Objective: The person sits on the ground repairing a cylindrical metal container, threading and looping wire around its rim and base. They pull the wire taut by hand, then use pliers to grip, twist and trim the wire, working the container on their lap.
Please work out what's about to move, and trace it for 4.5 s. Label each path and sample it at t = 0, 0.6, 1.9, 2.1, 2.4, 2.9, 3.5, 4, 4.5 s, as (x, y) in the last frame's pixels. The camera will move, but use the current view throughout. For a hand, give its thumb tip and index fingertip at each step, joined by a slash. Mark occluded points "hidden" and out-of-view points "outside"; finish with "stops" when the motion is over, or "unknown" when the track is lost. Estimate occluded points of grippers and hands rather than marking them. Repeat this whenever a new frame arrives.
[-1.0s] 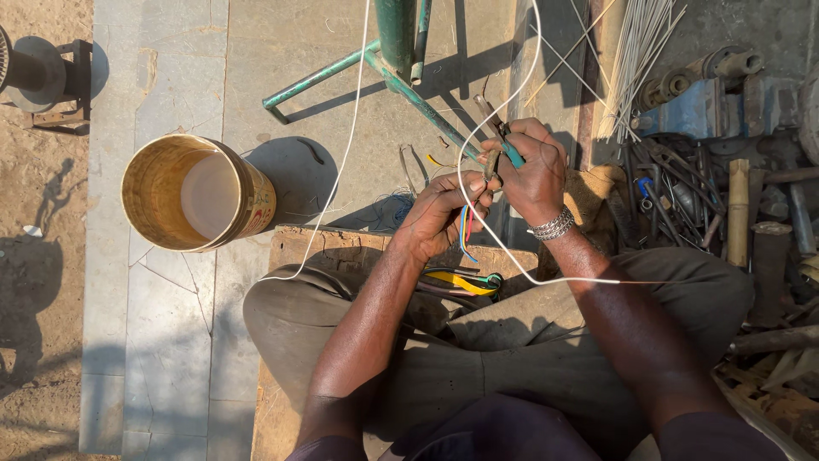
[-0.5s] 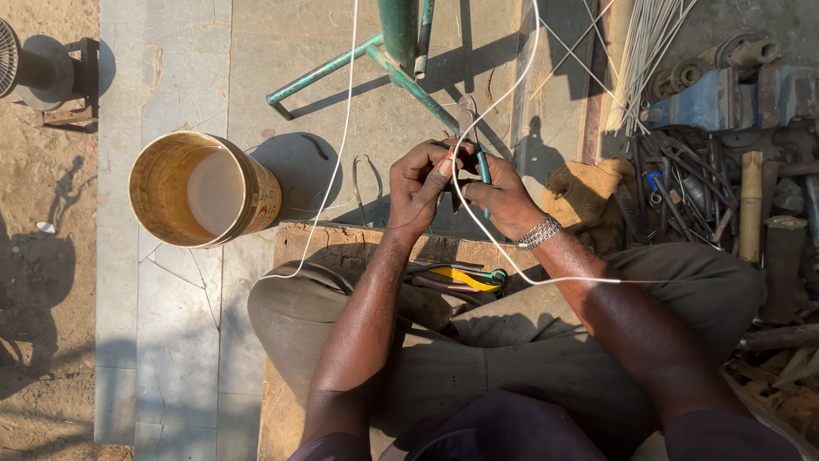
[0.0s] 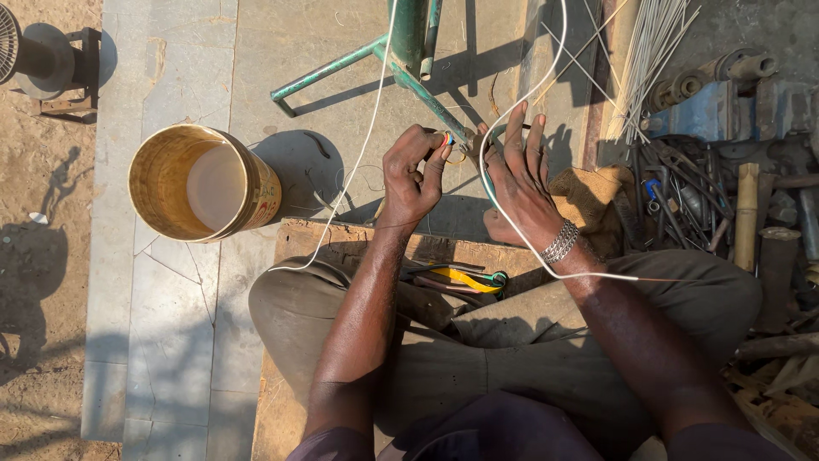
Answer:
teal-handled pliers: (482, 160) (480, 170) (483, 161) (492, 160) (526, 131) (501, 145) (512, 137) (562, 116) (489, 152)
short cable with multicolored wires: (444, 140) (454, 151) (448, 145) (450, 150) (452, 148) (484, 175) (479, 177) (455, 157) (461, 165)
left hand: (447, 147)/(446, 142) (459, 161)/(457, 149) (455, 162)/(453, 149) (455, 162)/(451, 152) (459, 160)/(458, 154) (491, 190)/(479, 174) (480, 185)/(472, 183) (448, 159)/(452, 171) (456, 169)/(459, 177)
right hand: (500, 202)/(485, 133) (500, 225)/(480, 144) (496, 185)/(502, 135) (506, 173)/(503, 143) (506, 154)/(527, 145) (476, 178)/(473, 140) (498, 163)/(491, 150) (529, 159)/(526, 88) (500, 172)/(482, 141)

